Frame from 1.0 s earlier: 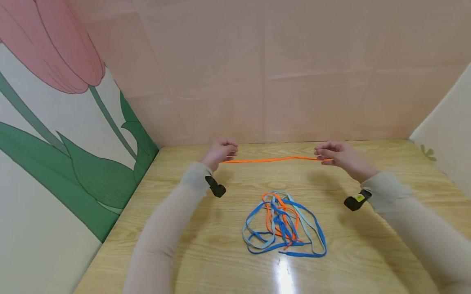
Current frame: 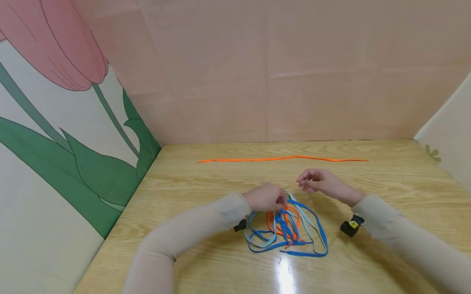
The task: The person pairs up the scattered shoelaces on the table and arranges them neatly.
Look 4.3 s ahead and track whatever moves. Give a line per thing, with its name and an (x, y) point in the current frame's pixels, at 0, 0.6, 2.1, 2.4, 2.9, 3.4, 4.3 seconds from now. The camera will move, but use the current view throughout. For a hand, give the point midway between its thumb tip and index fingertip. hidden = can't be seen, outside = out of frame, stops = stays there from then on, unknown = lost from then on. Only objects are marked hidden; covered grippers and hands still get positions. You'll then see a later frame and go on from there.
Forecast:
orange shoelace: (287, 220) (287, 220) (293, 221) (286, 205) (282, 199) (284, 204) (271, 197)
dark blue shoelace: (311, 212) (311, 212) (311, 212) (311, 212) (311, 212) (311, 212) (279, 216)
left hand: (293, 208) (308, 232) (289, 229) (300, 249) (305, 241) (285, 167) (262, 171)
right hand: (309, 182) (308, 182) (311, 180) (310, 180) (311, 180) (311, 180) (284, 220)

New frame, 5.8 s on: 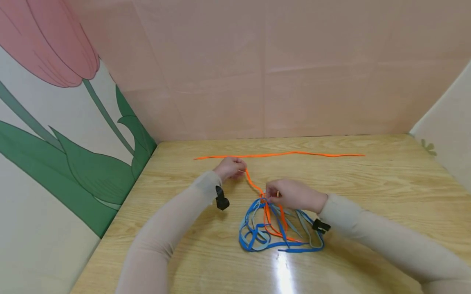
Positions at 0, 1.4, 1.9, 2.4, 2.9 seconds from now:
dark blue shoelace: (283, 222) (252, 209) (280, 204) stops
right hand: (277, 204) (269, 216) (301, 236) (302, 239) (305, 230)

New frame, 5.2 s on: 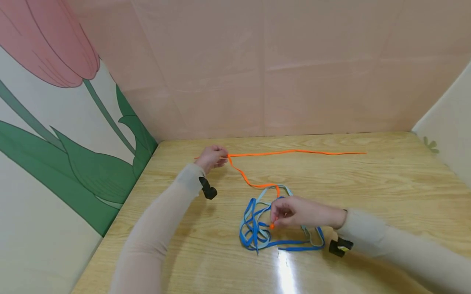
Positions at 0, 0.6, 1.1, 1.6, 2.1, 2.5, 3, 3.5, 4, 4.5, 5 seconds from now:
light blue shoelace: (305, 231) (305, 231) (305, 231) (305, 231) (312, 221) (319, 212) (313, 210) (308, 209) stops
dark blue shoelace: (263, 210) (263, 210) (263, 210) (263, 210) (287, 198) (288, 195) (290, 195) (288, 183) (258, 188) (249, 211) (249, 211)

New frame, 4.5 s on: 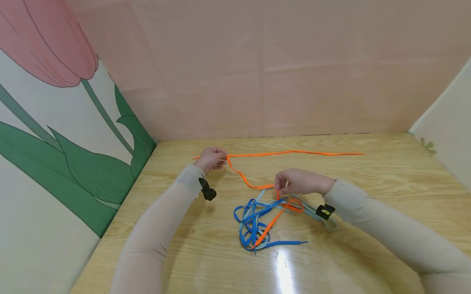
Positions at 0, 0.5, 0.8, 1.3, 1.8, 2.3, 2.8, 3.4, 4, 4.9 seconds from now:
orange shoelace: (277, 194) (279, 194) (281, 195) (281, 196) (282, 205) (276, 189) (281, 195) (281, 195) (275, 201) hidden
light blue shoelace: (253, 229) (253, 229) (253, 229) (254, 227) (254, 217) (249, 222) stops
left hand: (236, 153) (236, 154) (236, 154) (236, 154) (238, 154) (237, 153) (236, 154) (237, 154) (228, 142) unknown
right hand: (287, 194) (301, 201) (302, 207) (301, 200) (274, 196) (265, 220) (261, 249) (266, 248) (334, 155) unknown

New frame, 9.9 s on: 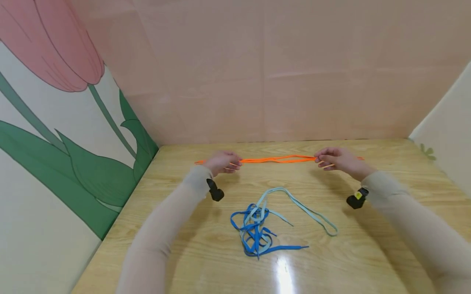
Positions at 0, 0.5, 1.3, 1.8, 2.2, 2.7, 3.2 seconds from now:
light blue shoelace: (247, 227) (247, 227) (246, 220) (254, 211) stops
left hand: (250, 159) (276, 195) (280, 180) (270, 157) stops
right hand: (327, 156) (320, 162) (318, 162) (318, 162) (303, 168) (291, 211) (297, 220)

